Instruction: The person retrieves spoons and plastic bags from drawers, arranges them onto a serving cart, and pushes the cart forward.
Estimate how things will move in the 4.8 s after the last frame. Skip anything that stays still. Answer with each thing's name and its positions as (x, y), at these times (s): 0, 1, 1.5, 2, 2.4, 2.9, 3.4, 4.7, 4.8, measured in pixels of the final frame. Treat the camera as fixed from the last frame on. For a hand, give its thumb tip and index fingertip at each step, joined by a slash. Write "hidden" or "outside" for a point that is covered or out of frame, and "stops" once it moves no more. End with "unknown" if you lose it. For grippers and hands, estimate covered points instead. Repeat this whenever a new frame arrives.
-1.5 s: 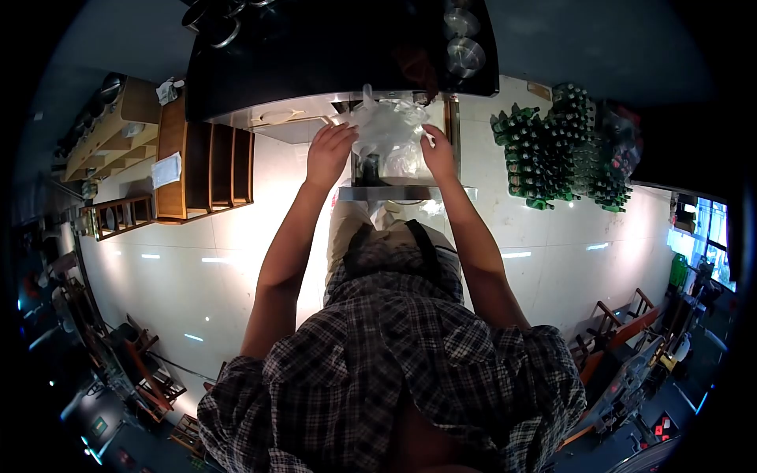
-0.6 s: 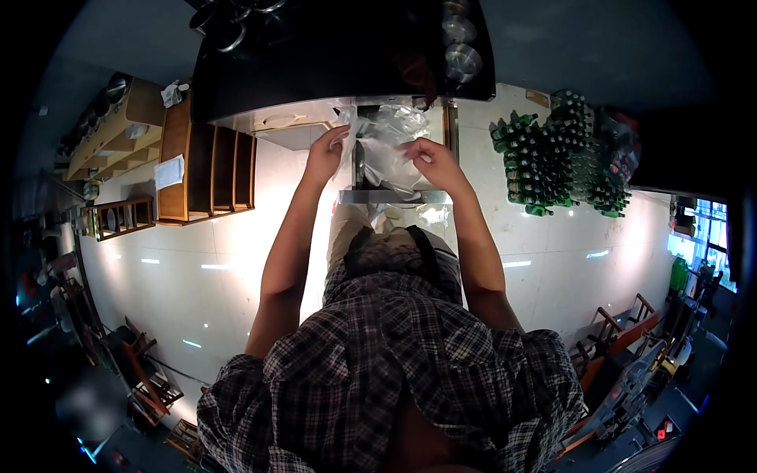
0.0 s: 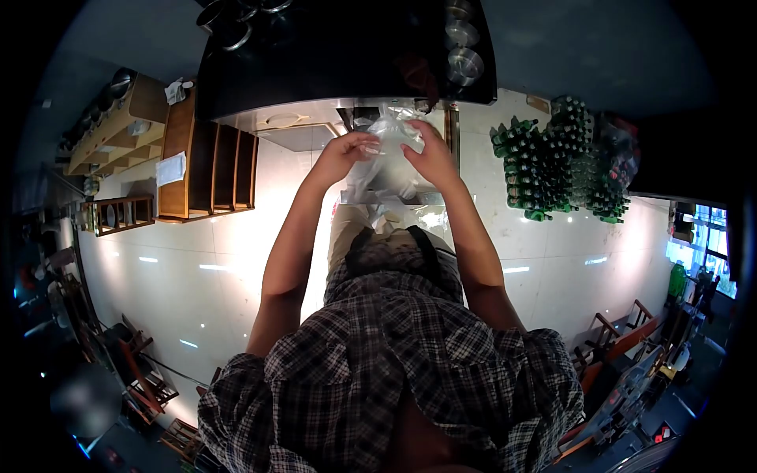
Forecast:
clear disposable plastic glove: (383, 151) (389, 137) (378, 148) (332, 128) (323, 123) (326, 128) (348, 148) (372, 129) (372, 129)
clear disposable plastic glove: (390, 151) (399, 129) (393, 145) (451, 124) (402, 137) (399, 125) (410, 138) hidden hidden
left hand: (365, 151)/(376, 134) (347, 137)/(356, 141) (361, 135)/(370, 127) (312, 118)/(333, 112) (290, 113)/(315, 102) (298, 116)/(325, 103) (341, 127)/(355, 113) (346, 132)/(353, 127) (345, 132)/(353, 126)
right hand: (402, 145)/(403, 133) (430, 128)/(425, 121) (410, 136)/(399, 131) (465, 128)/(467, 114) (426, 133)/(418, 120) (402, 129)/(406, 109) (359, 145)/(358, 117) (393, 130)/(394, 120) (393, 129)/(394, 120)

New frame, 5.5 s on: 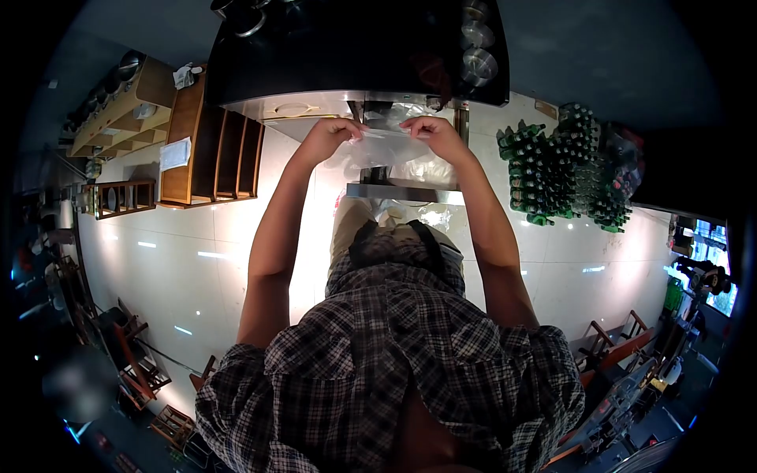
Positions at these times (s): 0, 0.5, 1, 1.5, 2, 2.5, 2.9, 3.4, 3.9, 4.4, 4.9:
clear disposable plastic glove: (383, 147) (382, 153) (364, 142) (366, 141) (371, 145) (373, 141) (375, 150) (365, 133) (365, 142) (365, 142) (367, 130)
left hand: (353, 134)/(362, 134) (369, 151)/(371, 149) (364, 131)/(373, 124) (354, 125)/(373, 125) (364, 142)/(371, 136) (352, 140)/(361, 134) (370, 153)/(375, 143) (355, 142)/(362, 137) (349, 144)/(357, 136) (355, 138)/(358, 132) (359, 145)/(349, 122)
right hand: (413, 134)/(411, 133) (397, 139)/(386, 137) (369, 158)/(363, 140) (373, 158)/(365, 141) (371, 155)/(371, 143) (387, 140)/(382, 136) (392, 138)/(378, 139) (364, 144)/(368, 125) (366, 144)/(370, 132) (369, 141)/(366, 130) (384, 126)/(383, 119)

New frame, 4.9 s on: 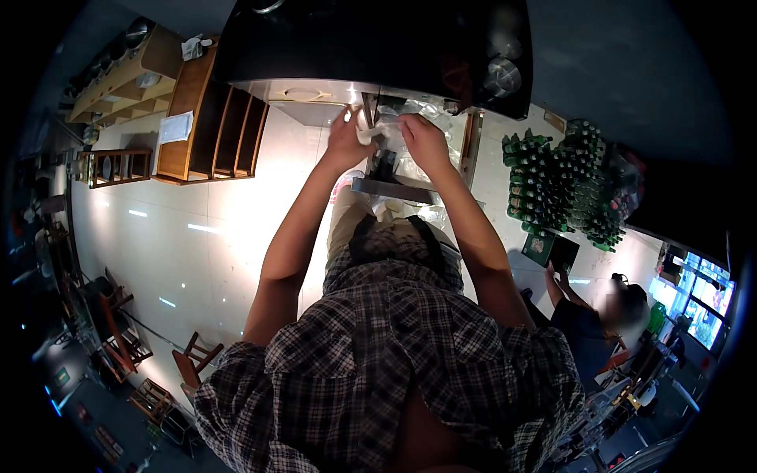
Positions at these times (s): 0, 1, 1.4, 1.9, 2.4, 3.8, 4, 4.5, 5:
clear disposable plastic glove: (383, 128) (382, 130) (378, 121) (385, 134) (381, 156) (369, 148) (377, 157) stops
steel-fronted cabinet drawer: (415, 194) (415, 194) (415, 194) (415, 194) (415, 194) (418, 193) (420, 190) (430, 116) (429, 113)
left hand: (373, 142)/(365, 117) (371, 130)/(378, 126) (381, 134)/(385, 129) (382, 157)/(387, 151) (379, 153)/(383, 145) (362, 160)/(363, 155) (371, 168)/(372, 164) (365, 164)/(367, 159) (365, 168)/(368, 161)
right hand: (402, 127)/(402, 120) (405, 137)/(405, 128) (393, 151)/(385, 135) (393, 143)/(390, 131) (392, 151)/(383, 148) (415, 201)/(416, 179) (416, 197)/(413, 181) (431, 137)/(438, 127) (442, 126)/(453, 119)

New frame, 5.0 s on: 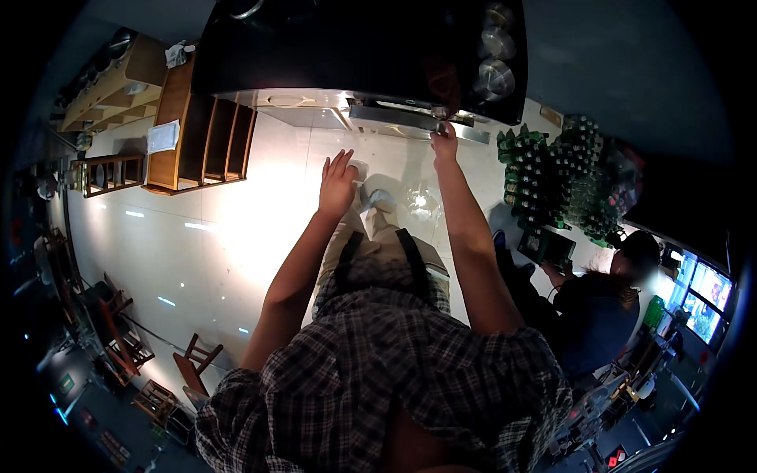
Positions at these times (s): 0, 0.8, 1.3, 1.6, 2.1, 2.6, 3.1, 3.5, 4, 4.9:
clear disposable plastic glove: (357, 173) (363, 167) (363, 161) (364, 162) (355, 163) (315, 158) (202, 203) (138, 246) (122, 234) (96, 224)
steel-fronted cabinet drawer: (419, 121) (419, 121) (421, 122) (422, 117) (419, 109) (412, 107) (412, 107) (412, 107) hidden hidden
left hand: (350, 182)/(353, 175) (356, 178)/(359, 172) (358, 170)/(361, 164) (358, 173)/(360, 165) (350, 175)/(353, 166) (312, 178)/(311, 168) (199, 235)/(185, 223) (142, 258)/(142, 253) (120, 240)/(123, 239) (94, 230)/(97, 226)
right hand: (432, 132)/(443, 124) (455, 63)/(458, 65) (430, 136)/(432, 137) (435, 127)/(435, 126) (455, 124)/(431, 110) (360, 143)/(353, 145) (204, 205)/(204, 199) (141, 248)/(139, 241) (122, 229)/(126, 224) (94, 220)/(97, 215)

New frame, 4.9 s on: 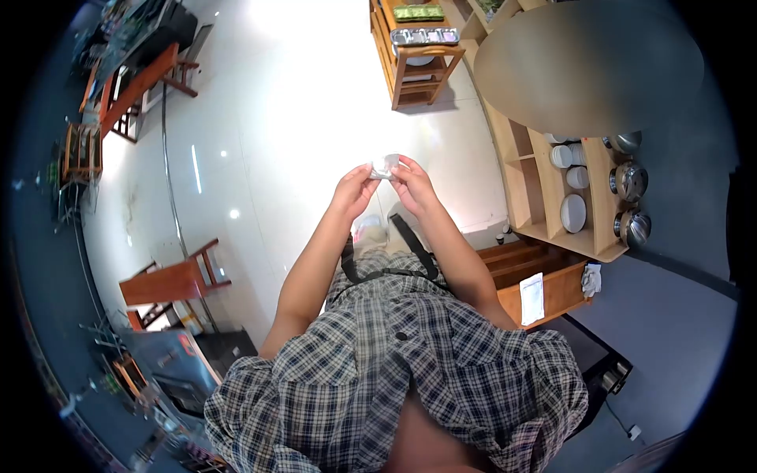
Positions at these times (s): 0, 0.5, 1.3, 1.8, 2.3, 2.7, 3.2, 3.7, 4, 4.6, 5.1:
clear disposable plastic glove: (384, 167) (411, 55) (418, 45) stops
steel compartment tray: (425, 37) (425, 37) (425, 37) (425, 37) (425, 37) (425, 37) (431, 46) (427, 54) (426, 56) (422, 62) (422, 62)
left hand: (369, 166)/(376, 164) (401, 52)/(402, 54) (404, 26)/(413, 18) (400, 31)/(412, 27) (398, 31)/(412, 28) (401, 33)/(412, 33) (405, 37)/(416, 36) (409, 41)/(418, 43) (410, 41)/(422, 43) (407, 39)/(415, 39) (404, 20)/(412, 18)
right hand: (397, 169)/(398, 156) (413, 58)/(409, 51) (420, 39)/(422, 42) (417, 38)/(422, 41) (417, 38)/(423, 42) (418, 35)/(423, 40) (421, 38)/(429, 38) (421, 46)/(425, 44) (420, 44)/(422, 42) (435, 59)/(443, 59) (448, 60)/(456, 55)

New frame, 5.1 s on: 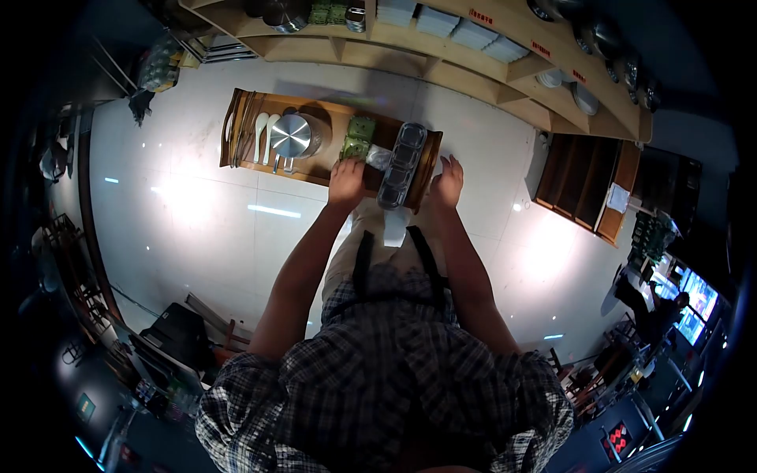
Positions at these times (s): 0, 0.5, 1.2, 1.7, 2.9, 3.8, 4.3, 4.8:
wooden serving cart: (331, 144) (328, 143) (330, 143) (329, 143) (371, 178) (434, 218) (455, 247) (480, 270)
left hand: (362, 178)/(363, 164) (398, 186)/(391, 175) (438, 208)/(421, 197) (444, 206)/(424, 197) (466, 268)/(452, 257) (494, 283)/(493, 280) (504, 306)/(503, 303) (519, 323)/(518, 319)
right hand: (442, 176)/(442, 159) (441, 159)/(430, 151) (424, 174)/(414, 175) (428, 167)/(425, 166) (458, 227)/(456, 221) (502, 272)/(500, 270) (515, 292)/(514, 290) (529, 308)/(528, 307)

